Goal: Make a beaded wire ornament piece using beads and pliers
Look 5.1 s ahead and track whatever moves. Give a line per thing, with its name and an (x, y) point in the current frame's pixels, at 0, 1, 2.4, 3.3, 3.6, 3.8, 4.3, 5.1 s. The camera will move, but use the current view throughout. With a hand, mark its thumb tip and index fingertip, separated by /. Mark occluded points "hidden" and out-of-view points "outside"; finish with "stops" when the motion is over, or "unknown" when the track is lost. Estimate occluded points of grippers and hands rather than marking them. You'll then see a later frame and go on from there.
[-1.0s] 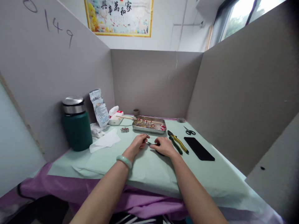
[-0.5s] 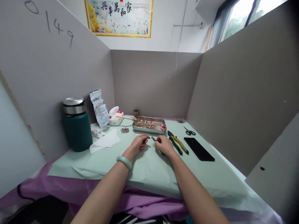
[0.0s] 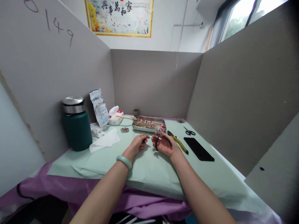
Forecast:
small black-handled pliers: (160, 136) (151, 138) stops
right hand: (161, 134)/(158, 133) (152, 140)/(150, 143) (153, 140)/(151, 144) (153, 140)/(152, 145) (153, 140)/(152, 145) (153, 139)/(152, 144) (152, 139)/(151, 144) (151, 141)/(150, 145)

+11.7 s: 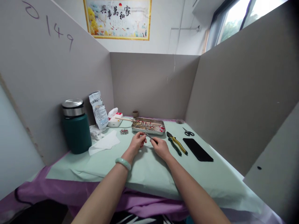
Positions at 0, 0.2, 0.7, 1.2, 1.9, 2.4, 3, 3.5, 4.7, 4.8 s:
left hand: (147, 135)/(145, 136) (146, 133)/(145, 137) (145, 135)/(143, 138) (146, 134)/(145, 137) (146, 135)/(146, 137) (145, 136)/(145, 139) (145, 137)/(145, 140) (146, 135)/(147, 139) (146, 138)/(145, 142) (146, 138)/(145, 142)

